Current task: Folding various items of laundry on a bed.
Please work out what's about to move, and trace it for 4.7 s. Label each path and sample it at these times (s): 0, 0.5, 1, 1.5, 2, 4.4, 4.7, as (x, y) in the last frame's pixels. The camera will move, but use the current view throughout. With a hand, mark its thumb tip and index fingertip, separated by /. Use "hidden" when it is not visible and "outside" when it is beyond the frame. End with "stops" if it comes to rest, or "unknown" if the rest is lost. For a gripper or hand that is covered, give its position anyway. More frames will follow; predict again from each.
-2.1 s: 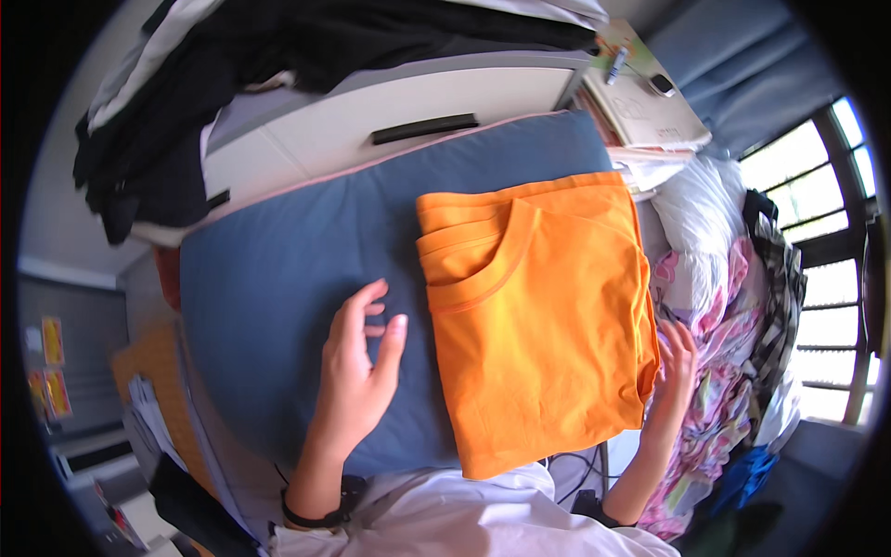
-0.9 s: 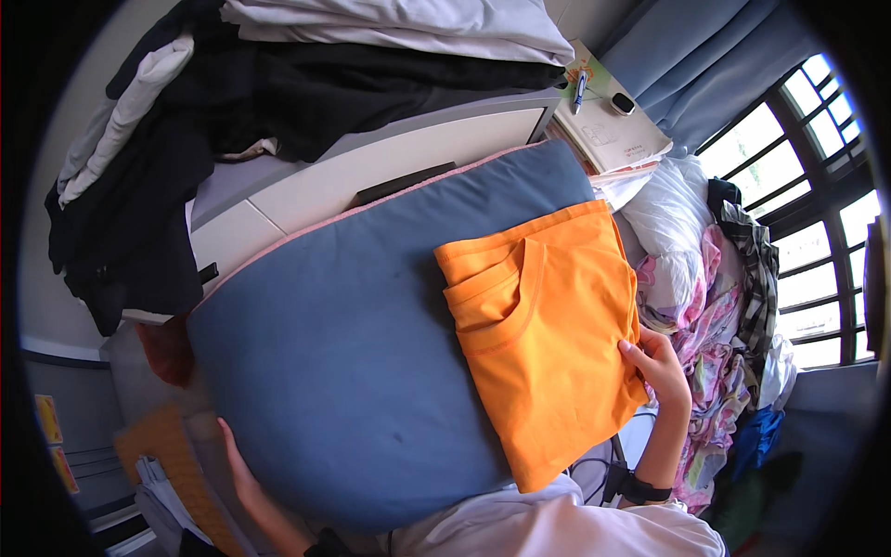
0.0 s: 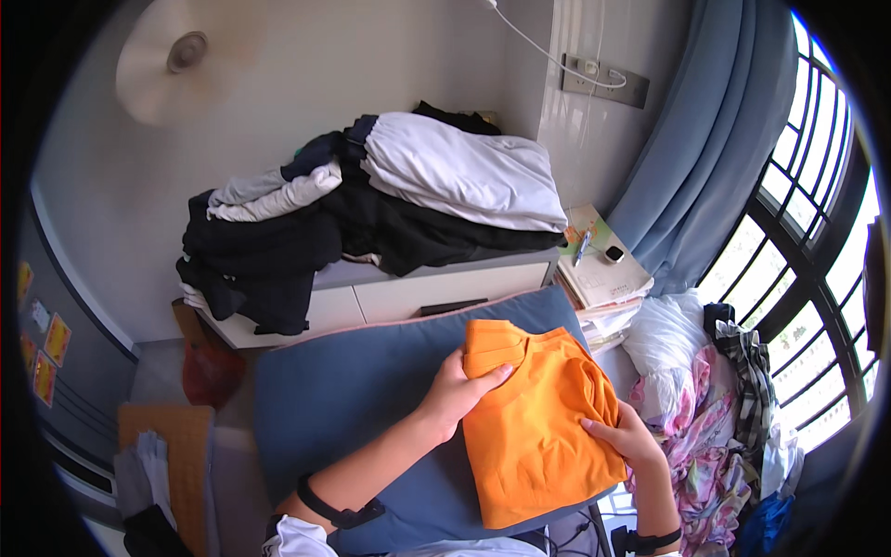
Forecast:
orange shirt: (539, 422) (459, 161) stops
dark grey heathered pants: hidden hidden outside outside outside (445, 432) (443, 422)
left hand: (510, 365)/(503, 346) (362, 105)/(356, 121) outside unknown
right hand: (586, 420)/(584, 399) (571, 142)/(593, 158) (523, 393)/(529, 373) (444, 423)/(446, 398) (465, 431)/(463, 405) (622, 475)/(616, 475) (595, 372)/(593, 367)

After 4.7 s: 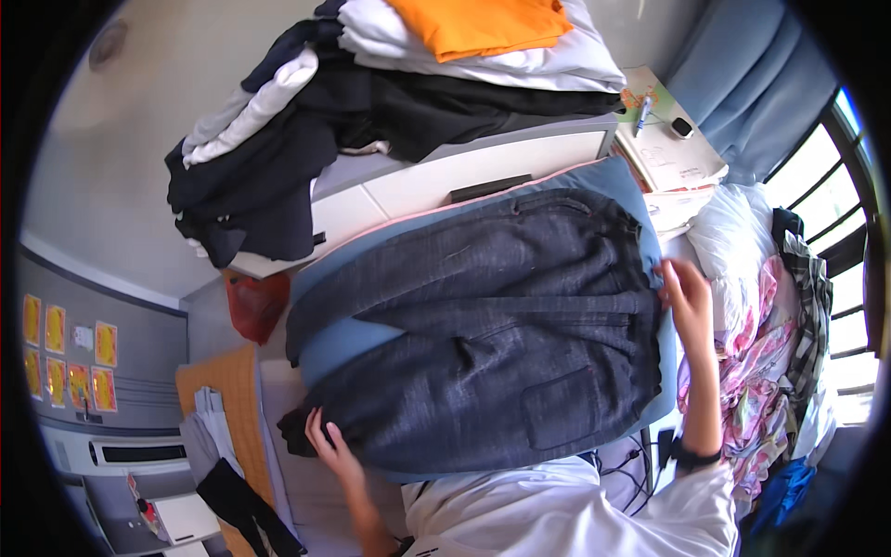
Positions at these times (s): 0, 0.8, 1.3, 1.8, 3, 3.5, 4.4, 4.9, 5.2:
dark grey heathered pants: (487, 334) (410, 326) (442, 407) (482, 377) (542, 286) (475, 178) outside stops
left hand: (328, 423)/(320, 412) (192, 360)/(191, 350) (291, 430)/(284, 405) (299, 355)/(295, 346) (388, 267)/(414, 265) (320, 173)/(316, 131) (312, 548)/(310, 549) outside (275, 556)/(286, 556)
right hand: (666, 272)/(663, 263) (700, 256)/(687, 237) (659, 382)/(675, 339) (754, 308)/(756, 291) (679, 269)/(674, 272) (688, 182)/(679, 168) (645, 225)/(659, 205) (612, 202)/(622, 180) (605, 234)/(608, 203)

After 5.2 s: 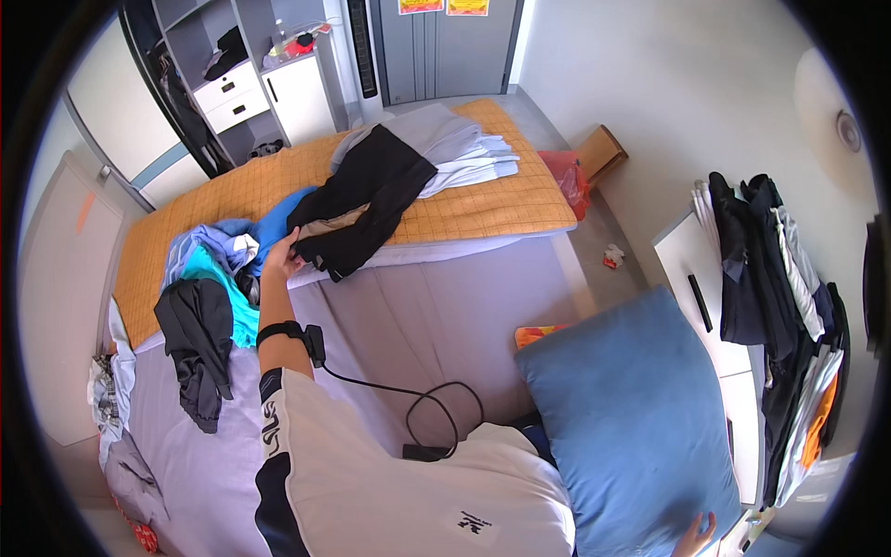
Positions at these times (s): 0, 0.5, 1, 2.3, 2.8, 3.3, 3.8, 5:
black pants with tan stripe: (366, 195) (360, 191) (469, 301) (625, 491) (693, 465) (577, 508) (602, 513) (701, 530)
left hand: (296, 223)/(297, 236) (319, 127)/(320, 131) (423, 301)/(393, 259) (626, 364)/(644, 339) (738, 247)/(738, 228) (498, 421)/(488, 403) (514, 416)/(517, 373) (668, 399)/(681, 384)
right hand: (694, 517)/(709, 513) (694, 449)/(713, 433) (496, 299)/(488, 267) outside (757, 530)/(753, 533) outside outside unknown

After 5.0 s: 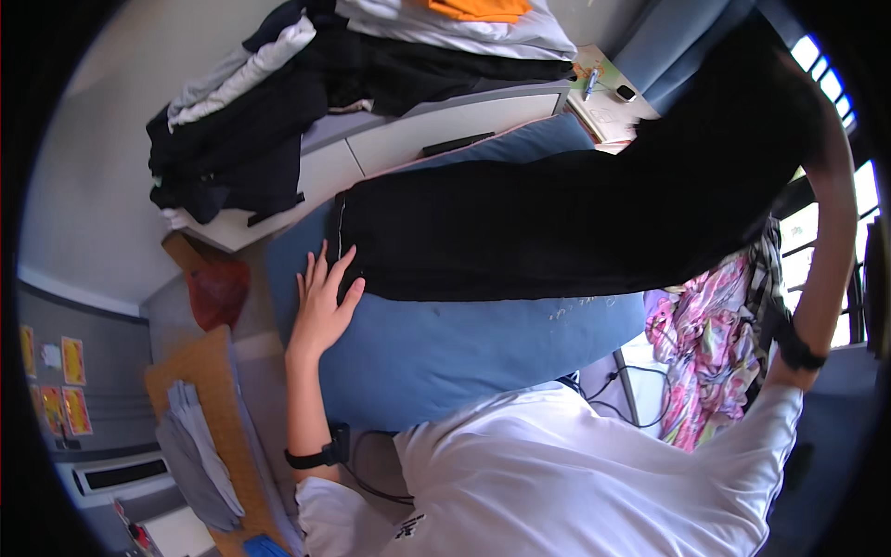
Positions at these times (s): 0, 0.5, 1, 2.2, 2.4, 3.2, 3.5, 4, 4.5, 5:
black pants with tan stripe: (557, 223) (470, 229) (476, 235) outside stops
blue long-sleeved shirt: (263, 546) (263, 546) (263, 546) (263, 546) outside outside (223, 553) (246, 316) (404, 239) (457, 327)
left hand: (363, 276)/(354, 247) (288, 251)/(303, 242) (364, 229)/(364, 202) (286, 532)/(284, 540) outside outside unknown
right hand: (799, 89)/(775, 66) (602, 154)/(609, 164) (587, 192)/(587, 181) (601, 190)/(618, 182) (596, 182)/(613, 171) (481, 176)/(471, 160) (314, 475)/(271, 434) (408, 128)/(385, 112) (514, 71)/(505, 67) (572, 306)/(588, 278)

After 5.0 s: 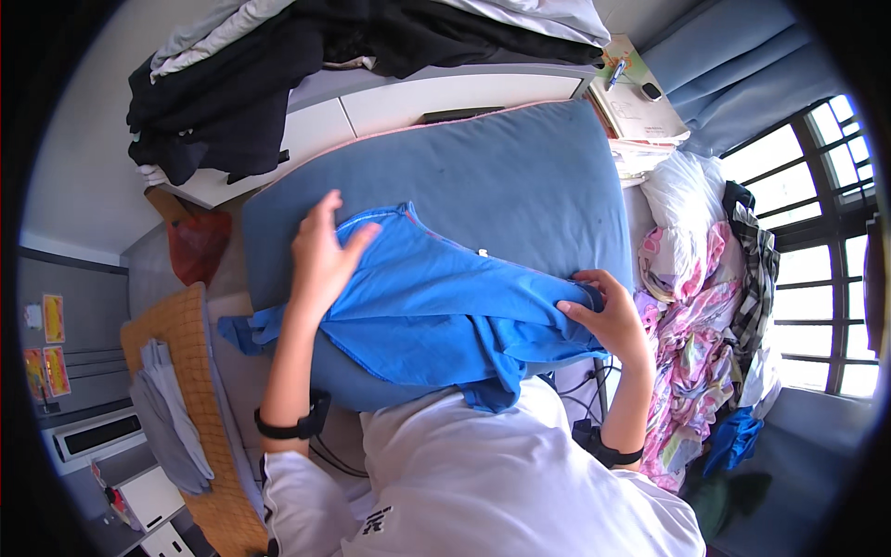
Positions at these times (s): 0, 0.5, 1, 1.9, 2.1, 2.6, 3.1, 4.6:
blue long-sleeved shirt: (439, 313) (426, 306) (430, 250) (453, 250) (453, 253) (455, 260) (451, 268) (451, 228)
left hand: (362, 229)/(335, 205) (194, 250)/(183, 255) unknown
right hand: (562, 309)/(581, 279) (678, 246)/(677, 226) unknown

